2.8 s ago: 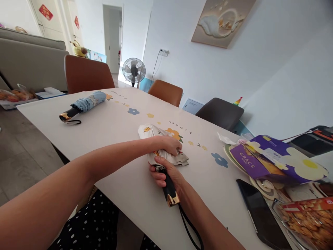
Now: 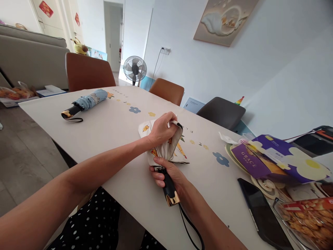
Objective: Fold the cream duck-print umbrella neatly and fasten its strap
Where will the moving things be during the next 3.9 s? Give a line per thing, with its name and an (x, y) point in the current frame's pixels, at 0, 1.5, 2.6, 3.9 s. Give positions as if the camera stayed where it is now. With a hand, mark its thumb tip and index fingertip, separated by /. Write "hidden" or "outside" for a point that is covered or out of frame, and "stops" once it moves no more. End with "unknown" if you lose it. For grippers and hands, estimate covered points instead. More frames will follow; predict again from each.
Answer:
left hand: (171, 125)/(176, 124) (166, 127)/(173, 127) (150, 121)/(157, 122) (121, 133)/(129, 134)

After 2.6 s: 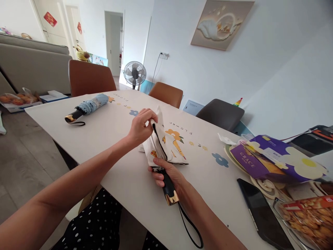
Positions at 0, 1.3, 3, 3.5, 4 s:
cream duck-print umbrella: (163, 151) (162, 148) (152, 141) (150, 143) (159, 146)
left hand: (149, 123)/(156, 125) (122, 135)/(129, 136) unknown
right hand: (153, 158)/(153, 163) (156, 156)/(157, 164) (135, 153)/(137, 160) (134, 161)/(133, 163) (147, 156)/(149, 161)

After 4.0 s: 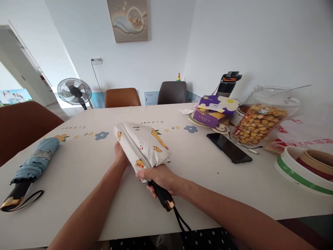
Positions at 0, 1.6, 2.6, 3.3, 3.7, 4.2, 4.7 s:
cream duck-print umbrella: (143, 154) (155, 153) (151, 151) stops
left hand: (128, 139)/(129, 139) (125, 127)/(123, 128) (119, 161)/(119, 166) (129, 133)/(129, 132) (130, 136)/(128, 142) (126, 136)/(126, 141) (122, 133)/(122, 144)
right hand: (138, 175)/(142, 176) (147, 168)/(149, 168) (152, 156)/(155, 160) (154, 161)/(159, 162) (153, 162)/(157, 163) (155, 163)/(159, 162) (155, 160)/(159, 159)

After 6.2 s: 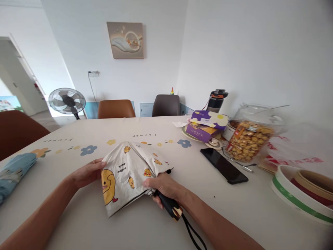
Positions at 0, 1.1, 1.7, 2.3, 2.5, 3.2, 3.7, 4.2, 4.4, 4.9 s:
cream duck-print umbrella: (139, 174) (150, 161) (147, 162) (149, 166) (147, 172) (146, 173) (146, 173) (151, 168) (154, 162) (148, 161)
left hand: (111, 163)/(116, 166) (149, 156)/(143, 148) (140, 140)/(142, 139) (138, 143)/(140, 145) (127, 142)/(122, 138) (157, 161)/(162, 163) (157, 162)/(163, 163) (151, 136)/(153, 136) (116, 149)/(125, 143) (106, 171)/(102, 169)
right hand: (145, 184)/(149, 182) (144, 179)/(149, 182) (142, 179)/(144, 184) (143, 178)/(141, 179) (139, 185)/(139, 186) (137, 183)/(138, 186) (136, 183)/(136, 188) (139, 182)/(139, 185) (144, 173)/(145, 173) (151, 161)/(145, 169)

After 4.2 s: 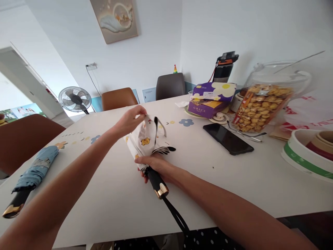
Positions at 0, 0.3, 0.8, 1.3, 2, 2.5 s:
left hand: (143, 118)/(146, 118) (113, 134)/(121, 128) (108, 153)/(104, 152) (111, 157)/(113, 159) (127, 143)/(129, 138) (144, 132)/(144, 133)
right hand: (136, 160)/(139, 162) (141, 152)/(144, 152) (146, 141)/(144, 149) (145, 150)/(147, 152) (143, 154)/(146, 153) (141, 164)/(142, 156)

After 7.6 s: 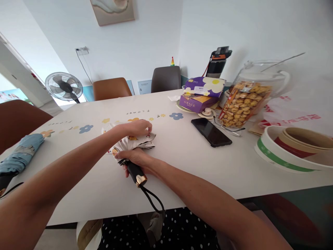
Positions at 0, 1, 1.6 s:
cream duck-print umbrella: (127, 146) (123, 138) (122, 141)
left hand: (148, 133)/(149, 132) (88, 155)/(91, 152) (91, 159)/(93, 165)
right hand: (116, 157)/(120, 158) (121, 146)/(125, 149) (122, 147)/(127, 145)

